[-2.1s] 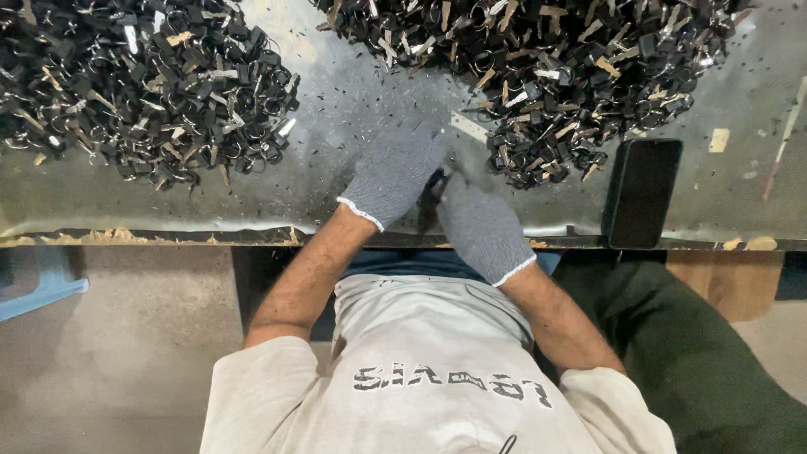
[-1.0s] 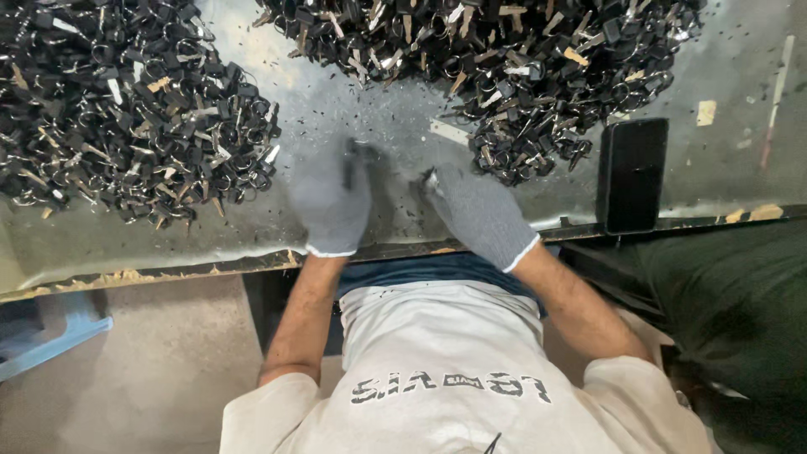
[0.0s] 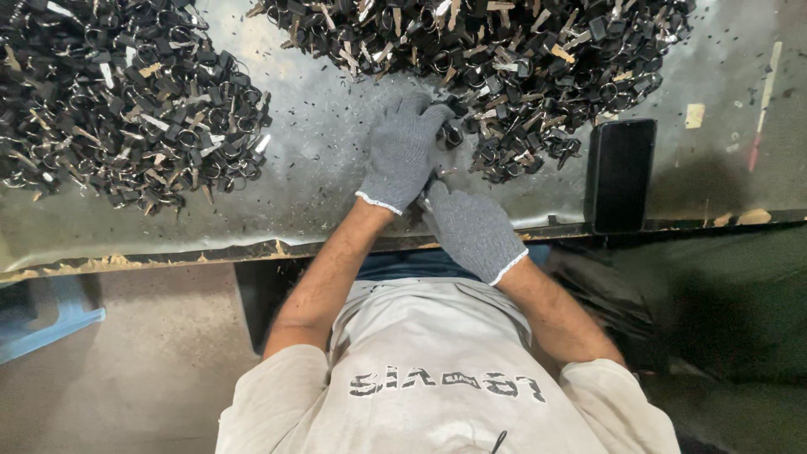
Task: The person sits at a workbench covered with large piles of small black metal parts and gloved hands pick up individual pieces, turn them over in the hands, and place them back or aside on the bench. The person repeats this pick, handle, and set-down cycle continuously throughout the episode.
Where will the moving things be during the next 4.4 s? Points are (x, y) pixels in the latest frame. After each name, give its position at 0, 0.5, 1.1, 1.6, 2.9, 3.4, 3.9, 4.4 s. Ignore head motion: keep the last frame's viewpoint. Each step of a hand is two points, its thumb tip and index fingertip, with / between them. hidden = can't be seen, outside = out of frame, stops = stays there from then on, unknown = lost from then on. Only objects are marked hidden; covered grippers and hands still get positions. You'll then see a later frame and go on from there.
black-headed keys on a ring: (450, 131) (426, 179) (420, 164) (422, 161) hidden hidden hidden hidden
black-headed keys on a ring: hidden (434, 128) (434, 128) (434, 128) (435, 130) (422, 160) (415, 157) (419, 154)
small metal trimming tool: (426, 195) (438, 198) (430, 174) (431, 170) (428, 186) (428, 180) (417, 176) (423, 170)
left hand: (440, 138)/(446, 117) (406, 186)/(406, 168) (407, 184)/(410, 168) (409, 186)/(414, 168) (424, 152)/(423, 138) (417, 191)/(417, 166) (400, 184)/(397, 171) (403, 179)/(403, 164)
right hand: (431, 217)/(444, 200) (438, 213)/(453, 173) (435, 189)/(450, 161) (426, 195)/(435, 169) (433, 208)/(443, 189) (433, 190)/(443, 176) (411, 197)/(419, 182) (424, 182)/(429, 145)

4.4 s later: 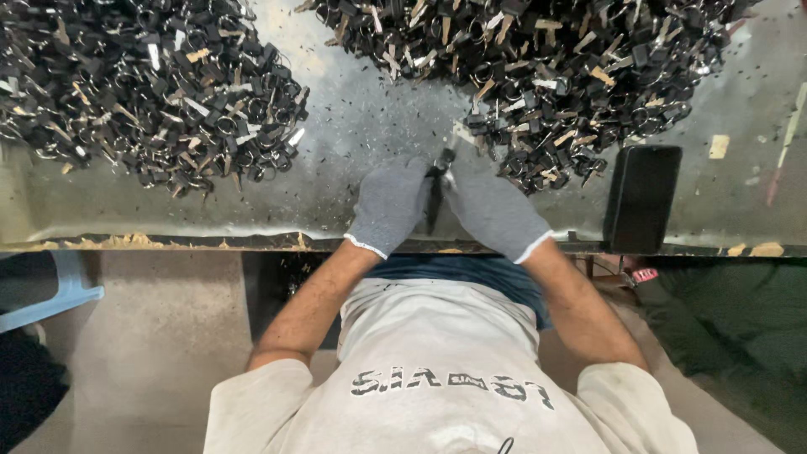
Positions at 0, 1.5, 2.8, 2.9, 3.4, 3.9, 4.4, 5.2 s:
black-headed keys on a ring: hidden hidden (470, 170) (455, 164) (448, 164) (449, 167) (447, 162) (441, 166)
small metal trimming tool: (448, 177) (449, 188) (463, 191) (465, 184) (447, 179) (448, 176) (450, 174) (454, 170)
left hand: (425, 183)/(427, 169) (426, 188)/(421, 181) (461, 176)/(451, 164) (445, 179)/(437, 156) (427, 182)/(425, 173) (428, 192)/(432, 175) (430, 184)/(430, 170) (420, 184)/(423, 160)
right hand: (447, 188)/(456, 152) (457, 206)/(465, 179) (465, 211)/(481, 190) (465, 199)/(494, 166) (441, 192)/(458, 179) (456, 197)/(460, 185) (445, 196)/(460, 163) (445, 183)/(459, 151)

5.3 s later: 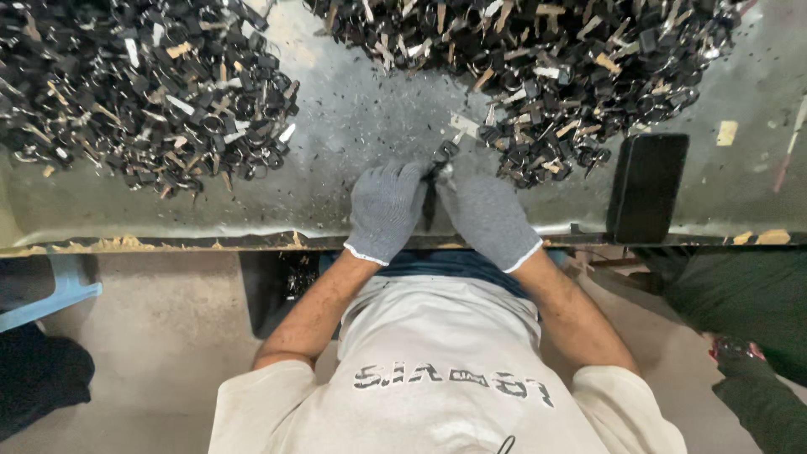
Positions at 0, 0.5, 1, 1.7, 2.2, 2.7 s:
black-headed keys on a ring: (445, 153) (437, 177) (421, 170) hidden hidden hidden
black-headed keys on a ring: hidden hidden hidden hidden (446, 164) (429, 170)
small metal trimming tool: (445, 173) (435, 190) (447, 200) (444, 197) (445, 205) (469, 176)
left hand: (421, 180)/(422, 166) (416, 192)/(431, 170) (401, 177)/(386, 141) (444, 158)/(452, 132) (437, 170)/(443, 160) (424, 185)/(417, 180)
right hand: (446, 188)/(465, 166) (448, 202)/(458, 183) (443, 215)/(455, 182) (454, 215)/(465, 196) (446, 224)/(460, 188) (463, 192)/(484, 167)

